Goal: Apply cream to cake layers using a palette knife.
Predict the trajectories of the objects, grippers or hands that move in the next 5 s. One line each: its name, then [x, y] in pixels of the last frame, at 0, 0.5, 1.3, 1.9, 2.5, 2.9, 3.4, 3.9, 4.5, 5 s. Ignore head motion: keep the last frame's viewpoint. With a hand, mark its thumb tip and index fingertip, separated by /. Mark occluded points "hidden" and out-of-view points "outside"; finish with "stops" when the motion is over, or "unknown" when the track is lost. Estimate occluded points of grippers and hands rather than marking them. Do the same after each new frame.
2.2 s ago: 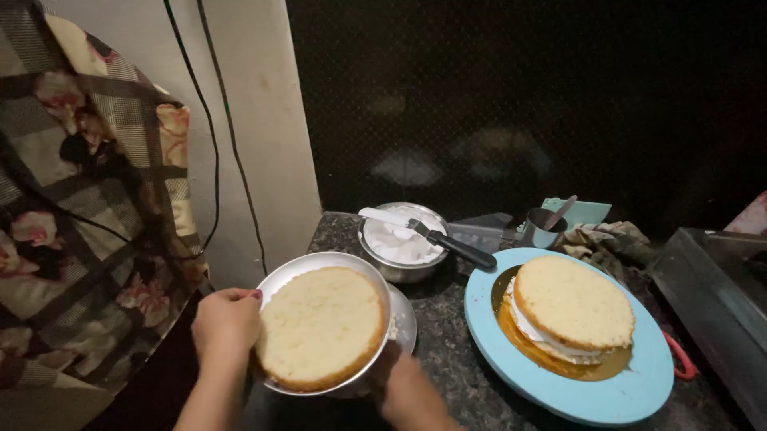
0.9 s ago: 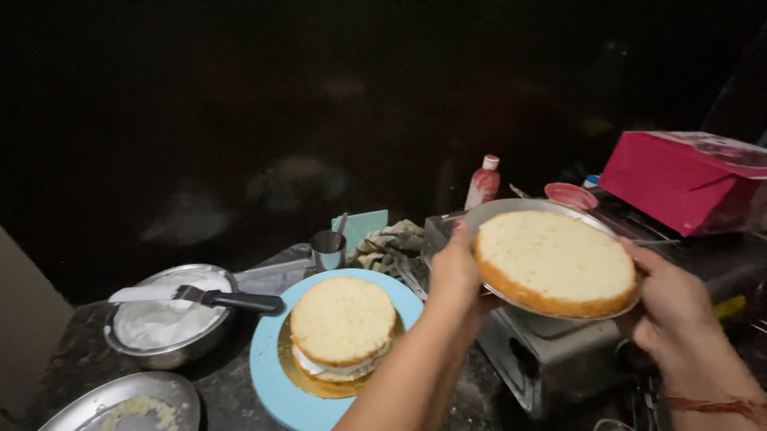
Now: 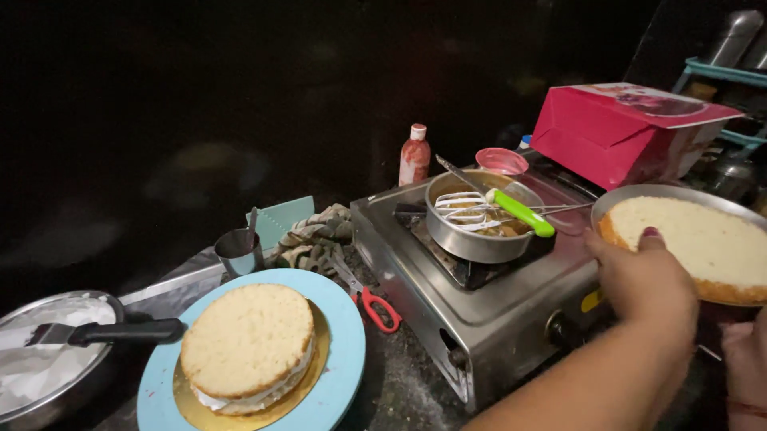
steel plate with a sponge cake layer: [688, 243] [706, 241] [614, 221] [558, 206] [558, 206] [558, 206] hidden hidden hidden hidden
blue turntable with layered cake: [251, 363] [251, 363] [251, 363] [251, 363] [251, 363] [244, 376] [220, 411] [196, 382] stops
left hand: [653, 231]/[598, 233] [718, 250]/[642, 224] [674, 247]/[646, 232] [684, 257]/[644, 235] [228, 337]/[227, 321] outside/[98, 417] [83, 430]/[80, 406] [104, 394]/[131, 359] [150, 380]/[130, 353] [151, 387]/[134, 365]

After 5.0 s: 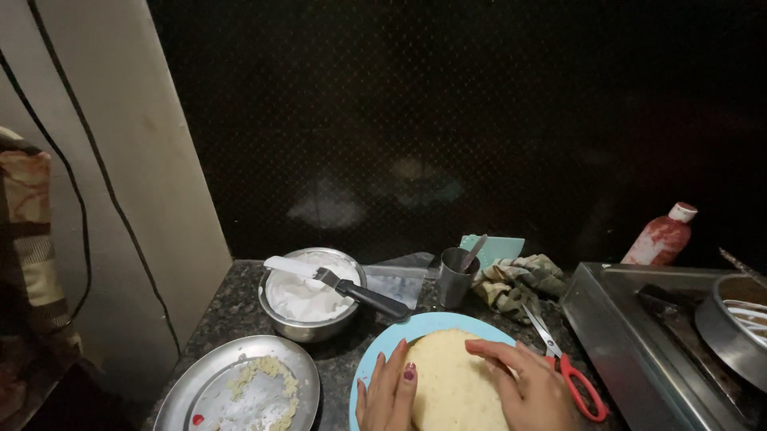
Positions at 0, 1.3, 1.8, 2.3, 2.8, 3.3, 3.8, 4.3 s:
right hand: [494, 363]/[475, 345] [539, 360]/[523, 345] [542, 372]/[519, 356] [537, 369]/[516, 354] stops

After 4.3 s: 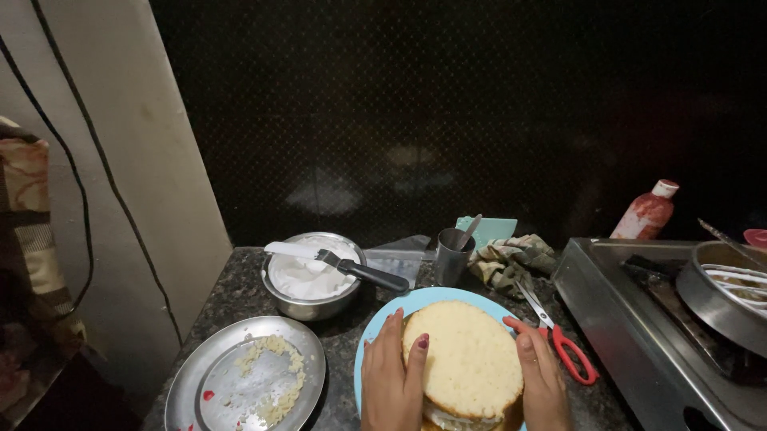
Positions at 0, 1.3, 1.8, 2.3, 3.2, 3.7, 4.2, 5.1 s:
steel tumbler: [452, 256] [452, 256] [452, 256] [452, 256] [468, 235] [490, 229] [510, 235] [442, 265]
steel spoon: [467, 233] [467, 233] [467, 233] [467, 233] [484, 211] [531, 205] [556, 209] [479, 235]
left hand: [421, 341]/[397, 312] [417, 342]/[395, 313] [416, 340]/[395, 313] [380, 269]/[380, 261] [390, 275]/[387, 275] [400, 331]/[353, 329] [392, 318]/[358, 317] [466, 307]/[424, 244]
right hand: [528, 329]/[510, 322] [522, 334]/[507, 323] [524, 331]/[509, 322] [480, 273]/[490, 256] [475, 240]/[482, 238] [504, 232]/[513, 229] [524, 239]/[534, 237] [479, 292]/[465, 259]

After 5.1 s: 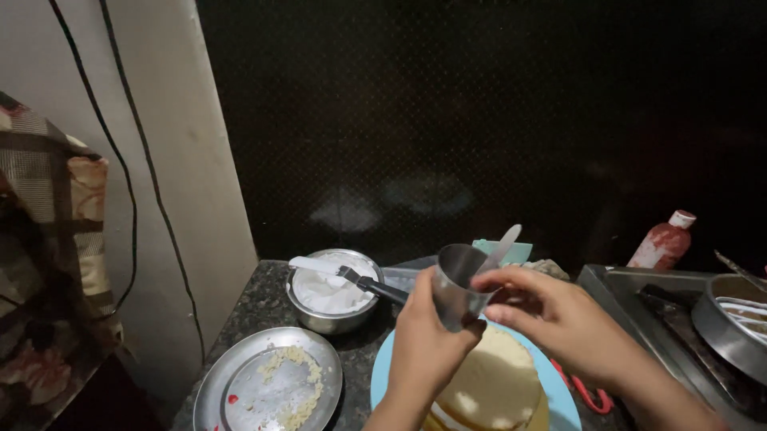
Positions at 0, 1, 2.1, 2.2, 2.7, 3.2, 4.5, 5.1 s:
steel tumbler: [460, 285] [435, 322] [374, 363] [384, 353] [415, 336] [377, 349] [423, 335] [376, 356]
steel spoon: [495, 259] [513, 293] [521, 319] [513, 309] [473, 325] [515, 345] [463, 323] [512, 352]
left hand: [483, 325]/[444, 265] [437, 363]/[413, 295] [391, 395]/[365, 338] [398, 388]/[368, 330] [414, 380]/[393, 310] [394, 385]/[360, 330] [418, 381]/[399, 309] [393, 390]/[363, 336]
right hand: [495, 311]/[482, 280] [555, 272]/[531, 283] [544, 304]/[529, 309] [541, 296]/[524, 300] [498, 305]/[482, 317] [545, 326]/[530, 334] [462, 313]/[452, 322] [542, 333]/[527, 340]

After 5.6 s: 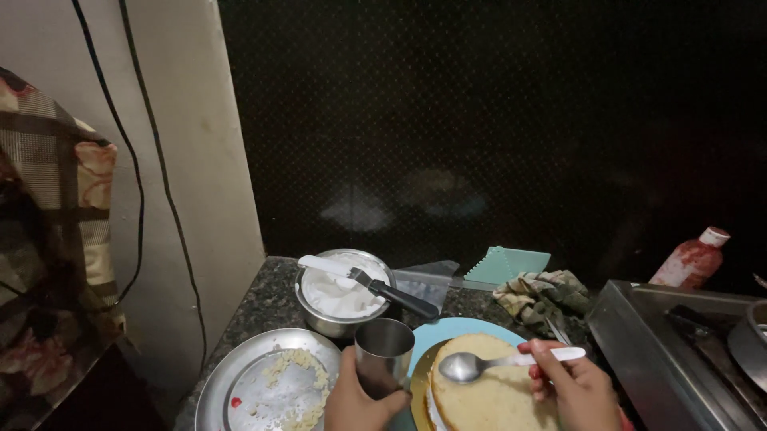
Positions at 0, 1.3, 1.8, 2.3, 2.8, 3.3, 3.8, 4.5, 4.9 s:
steel tumbler: [382, 357] [426, 356] [400, 359] [396, 361] [436, 358] [401, 358] [400, 358] [407, 375] [453, 362]
steel spoon: [509, 360] [498, 345] [545, 354] [523, 334] [481, 345] [533, 348] [525, 360] [534, 342] [498, 348]
left hand: [407, 396]/[370, 344] [423, 407]/[403, 328] [410, 401]/[387, 340] [409, 401]/[382, 341] [435, 407]/[416, 338] [408, 400]/[386, 334] [410, 400]/[385, 342] [418, 421]/[389, 353] [446, 414]/[426, 333]
right hand: [542, 347]/[526, 350] [536, 326]/[517, 333] [575, 339]/[559, 345] [546, 322]/[532, 329] [476, 334]/[471, 344] [569, 328]/[549, 339] [556, 343]/[540, 351] [564, 330]/[548, 334] [496, 333]/[489, 345]

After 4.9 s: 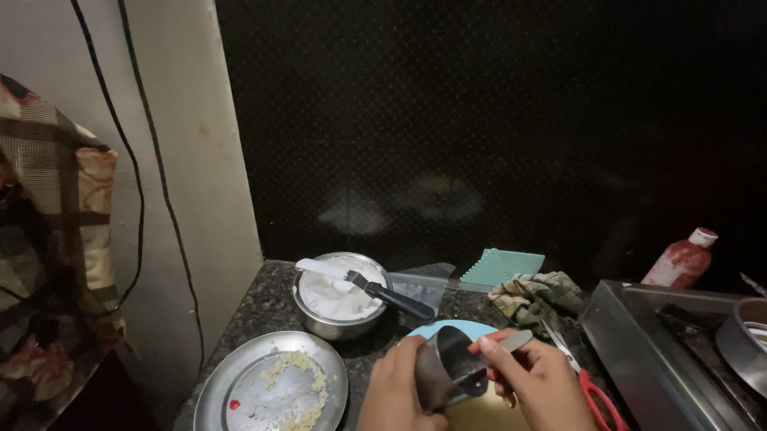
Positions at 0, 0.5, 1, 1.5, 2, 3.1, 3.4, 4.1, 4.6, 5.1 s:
steel tumbler: [447, 368] [403, 365] [403, 373] [410, 388] [448, 360] [394, 369] [396, 375] [456, 365] [410, 370] [406, 375]
steel spoon: [491, 353] [528, 353] [516, 362] [532, 350] [491, 351] [524, 372] [506, 369] [498, 361] [563, 368] [556, 369]
left hand: [441, 420]/[420, 340] [407, 403]/[385, 339] [406, 416]/[379, 347] [415, 421]/[384, 361] [436, 409]/[419, 332] [407, 407]/[377, 349] [413, 415]/[382, 353] [445, 414]/[428, 337] [415, 413]/[387, 347] [414, 416]/[386, 351]
right hand: [489, 339]/[483, 351] [564, 336]/[545, 343] [546, 349]/[531, 355] [556, 338]/[545, 342] [494, 335]/[482, 348] [554, 355]/[541, 361] [533, 352]/[519, 357] [503, 342]/[493, 352] [600, 355]/[580, 361] [587, 357]/[570, 360]

